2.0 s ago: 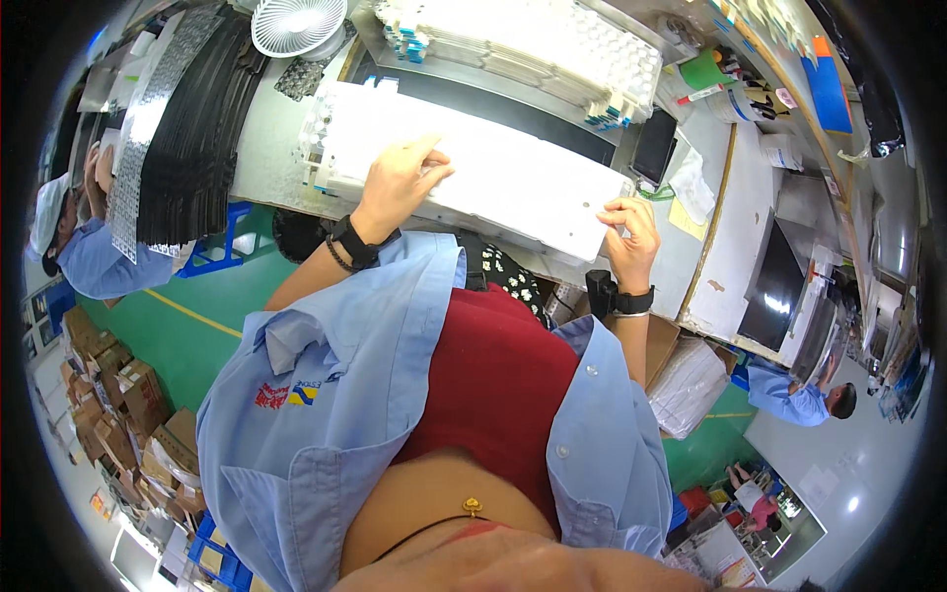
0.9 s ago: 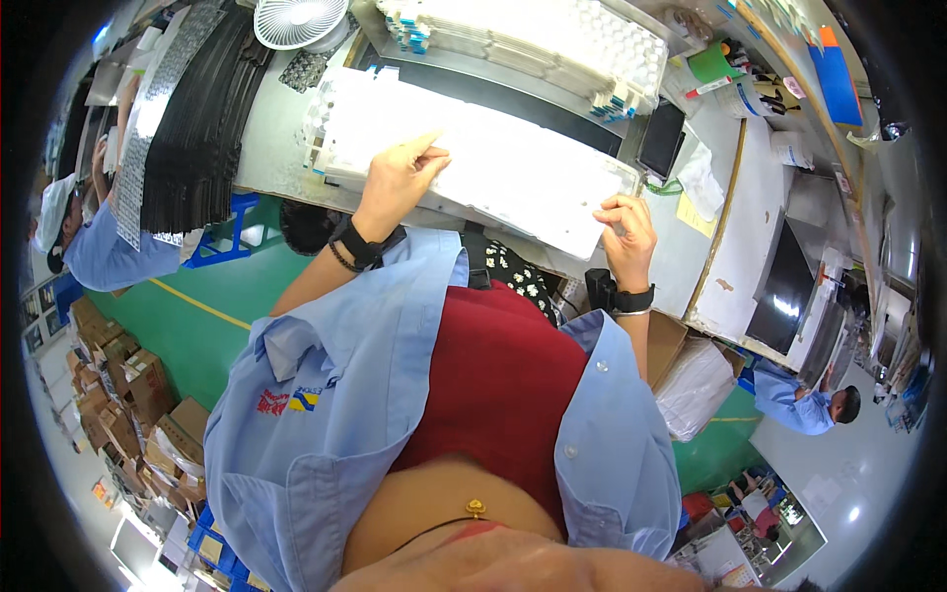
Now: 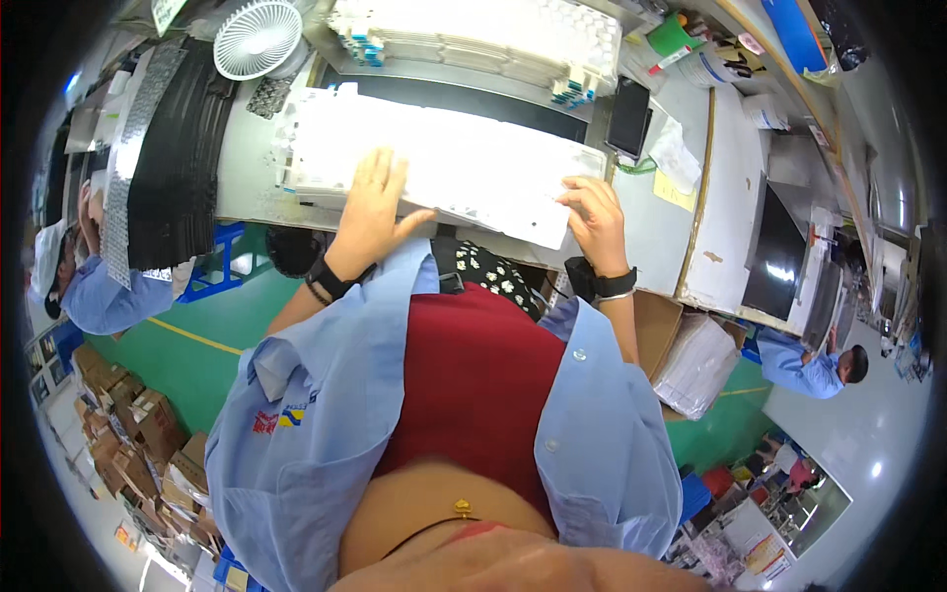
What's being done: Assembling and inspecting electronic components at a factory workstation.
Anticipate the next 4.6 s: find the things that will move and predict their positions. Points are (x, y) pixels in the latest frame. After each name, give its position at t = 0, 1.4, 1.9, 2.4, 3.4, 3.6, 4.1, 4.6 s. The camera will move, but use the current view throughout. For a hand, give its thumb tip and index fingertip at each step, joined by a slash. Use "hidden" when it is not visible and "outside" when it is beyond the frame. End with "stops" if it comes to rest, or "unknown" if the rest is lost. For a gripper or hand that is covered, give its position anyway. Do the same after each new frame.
clear keyboard membrane sheet: (444, 166) (489, 15) (485, 13) (485, 9) (480, 15) stops
clear keyboard membrane sheet: hidden (456, 163) (456, 163) (456, 163) (459, 156) (456, 151) (462, 124) (481, 116)
left hand: (414, 197)/(406, 154) (392, 12)/(397, 20) (371, 33)/(347, 34) (395, 48)/(406, 2) (315, 120)/(298, 104) (294, 121)/(291, 112) (270, 118)/(282, 102) (288, 112)/(303, 93)
right hand: (567, 210)/(566, 203) (602, 59)/(601, 60) (608, 53)/(645, 47) (528, 65)/(547, 19) (594, 198)/(604, 177) (606, 188)/(609, 165) (653, 162)/(653, 140) (669, 163)/(669, 149)

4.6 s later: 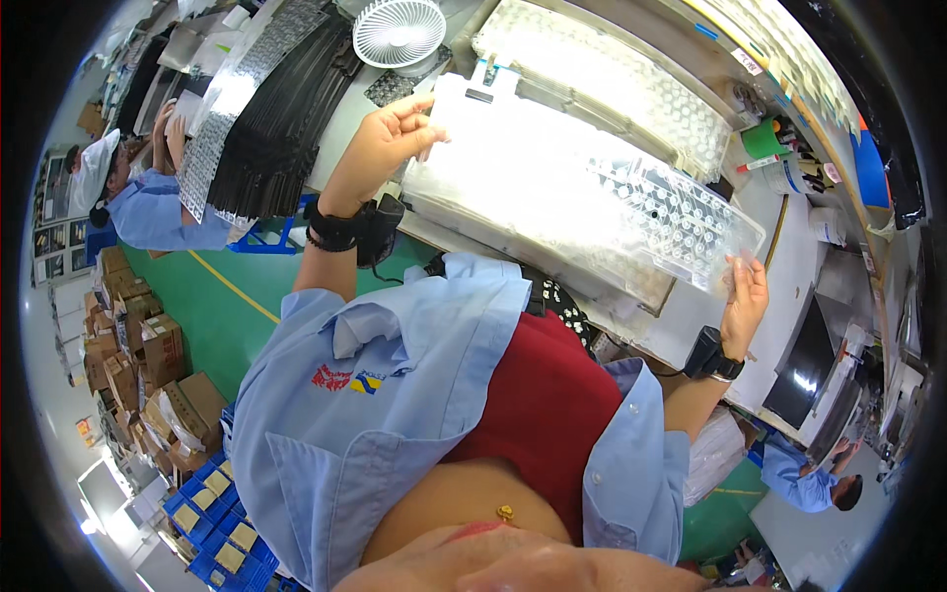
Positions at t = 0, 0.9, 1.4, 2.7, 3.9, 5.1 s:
clear keyboard membrane sheet: (592, 181) (573, 193) (569, 195) (553, 218) (553, 216) (548, 211)
left hand: (431, 120)/(446, 107) (410, 123)/(410, 119) (415, 133)/(411, 131) (553, 240)/(562, 193) stops
right hand: (737, 266)/(740, 252) (725, 289)/(729, 291) (725, 288)/(728, 290) (600, 265)/(616, 247) (568, 254)/(591, 230) (603, 292)/(612, 282)

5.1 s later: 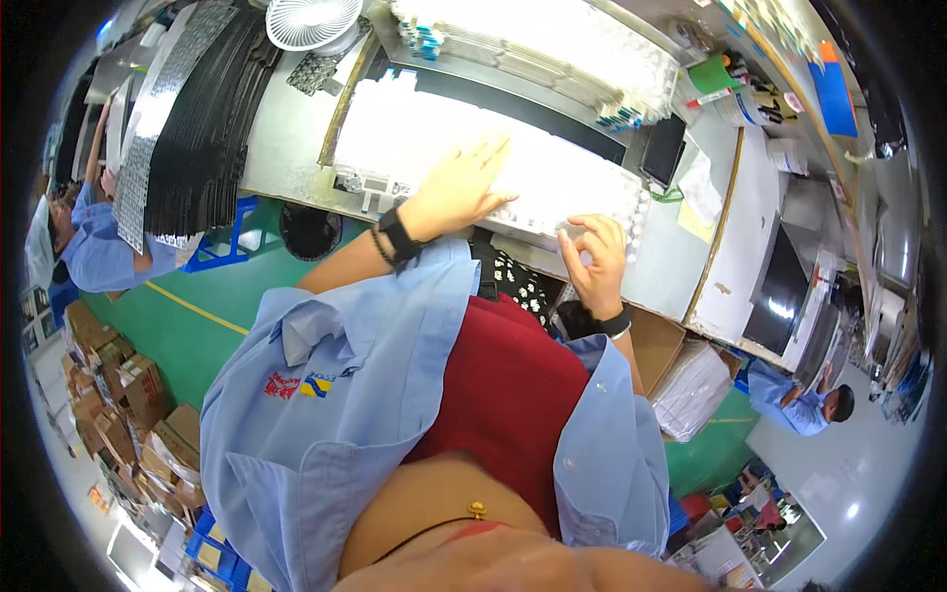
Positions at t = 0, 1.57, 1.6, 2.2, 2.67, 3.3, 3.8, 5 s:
clear keyboard membrane sheet: (491, 166) (477, 205) (477, 197) (497, 156) (496, 141) (517, 131) (510, 157) (515, 164)
left hand: (503, 190)/(501, 145) (300, 146)/(309, 147) (289, 134)/(306, 135) (340, 105)/(353, 113) (317, 93)/(333, 97) (347, 91)/(362, 94) (372, 122)/(375, 98) (369, 117)/(376, 119)
right hand: (562, 241)/(570, 230) (622, 220)/(618, 215) (629, 220)/(625, 218) (631, 210)/(630, 196) (657, 204)/(657, 188) (688, 207)/(690, 194) (668, 217)/(662, 203) (650, 209)/(646, 197)

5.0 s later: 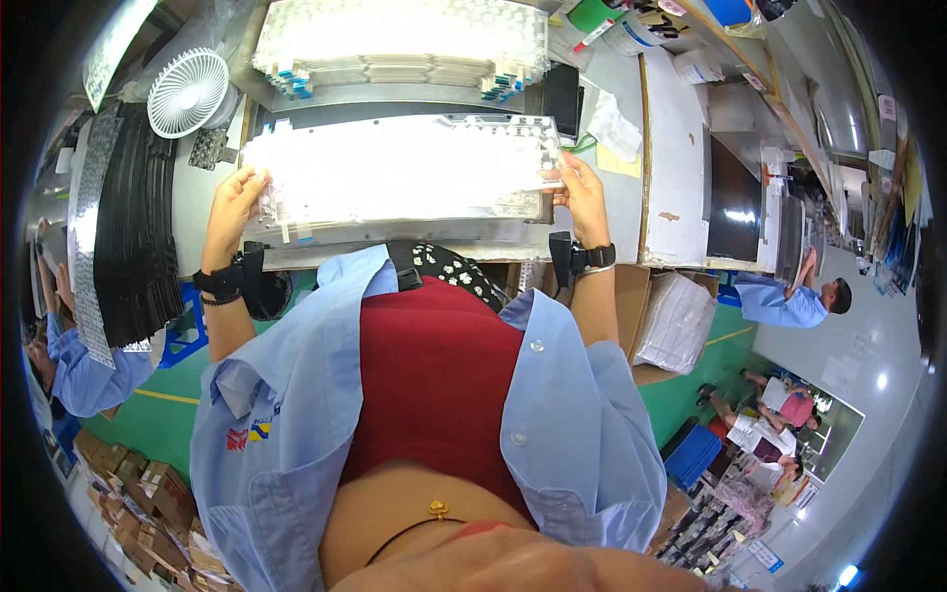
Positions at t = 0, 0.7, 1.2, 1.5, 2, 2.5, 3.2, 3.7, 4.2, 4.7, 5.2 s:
clear keyboard membrane sheet: (407, 170) (382, 136) (390, 147) (393, 171) (382, 175) (398, 170) (400, 24) stops
left hand: (263, 174)/(271, 173) (210, 162)/(219, 145) (219, 164)/(228, 145) (258, 193)/(265, 178) (260, 194)/(270, 181) (274, 204)/(266, 173) (328, 59)/(344, 22) (380, 189)/(387, 152) (256, 182)/(234, 168) (241, 179)/(235, 166) (227, 179)/(233, 171)
right hand: (561, 166)/(555, 155) (569, 150)/(561, 142) (578, 164)/(571, 156) (467, 181)/(465, 156) (441, 169)/(427, 150) (553, 192)/(565, 179) (504, 41)/(515, 23) (335, 193)/(338, 153) (520, 170)/(543, 146) (532, 187)/(543, 165) (569, 171)/(571, 154)

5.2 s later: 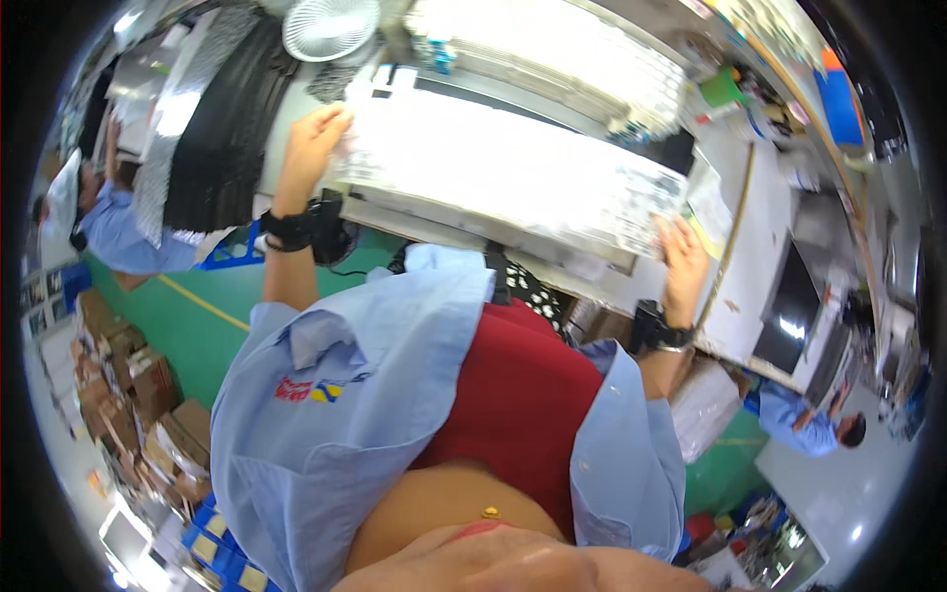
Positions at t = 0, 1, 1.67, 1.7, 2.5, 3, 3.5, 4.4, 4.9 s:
clear keyboard membrane sheet: (511, 167) (524, 153) (534, 182) (532, 183) (523, 178) (542, 182) (526, 180) (526, 180) (533, 177)
blue and white marker pen: (722, 111) (722, 111) (722, 111) (722, 111) (722, 111) (725, 116) (727, 119) (777, 170) (475, 156)
left hand: (345, 118)/(352, 113) (365, 106)/(381, 110) (398, 146)/(412, 156) (398, 145)/(412, 155) (395, 154)/(408, 159) (395, 148)/(408, 161) (405, 154)/(412, 169) (402, 151)/(416, 160) (397, 172)/(408, 158)
right hand: (665, 231)/(670, 215) (696, 235)/(700, 219) (450, 357)/(425, 331) (413, 383)/(388, 356) (575, 271)/(532, 247) (716, 128)/(738, 115) (710, 109)/(715, 124) (774, 156)/(766, 145) (454, 170)/(456, 162)

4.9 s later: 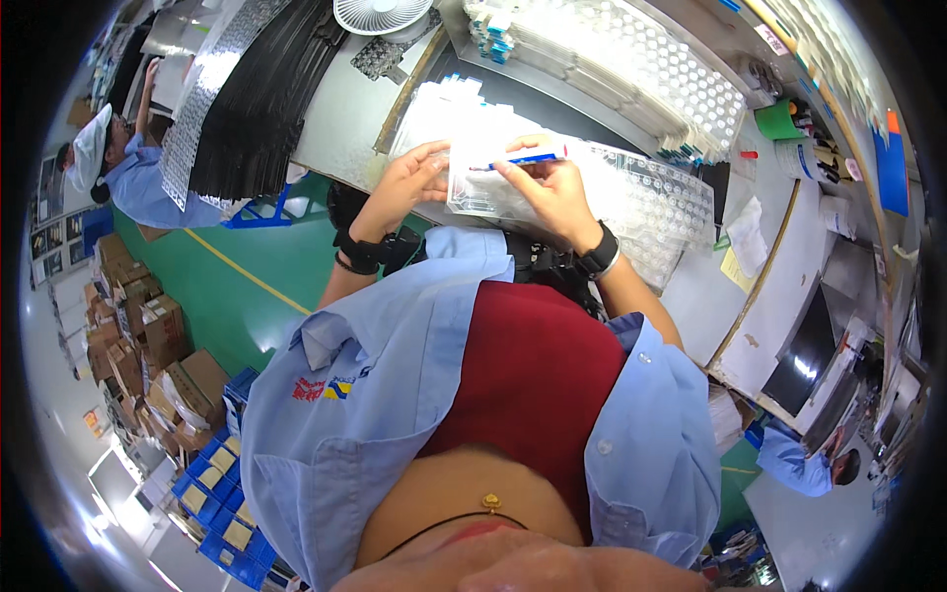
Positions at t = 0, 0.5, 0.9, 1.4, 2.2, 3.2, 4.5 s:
clear keyboard membrane sheet: (580, 185) (580, 183) (565, 187) (575, 192) (627, 141) hidden hidden
clear keyboard membrane sheet: hidden hidden hidden hidden (562, 192) (562, 192) (550, 173)
blue and white marker pen: (525, 157) (508, 158) (710, 150) (763, 159) (775, 156) stops
left hand: (442, 160)/(455, 146) (441, 165)/(451, 146) (437, 174)/(439, 147) (456, 197)/(456, 156) (464, 114)/(464, 74) outside (390, 104)/(395, 96)
right hand: (502, 169)/(505, 160) (488, 171)/(496, 156) (692, 143)/(698, 137) (754, 153)/(765, 164) (752, 246)/(747, 246) (758, 173)/(766, 161) (675, 259)/(679, 245)

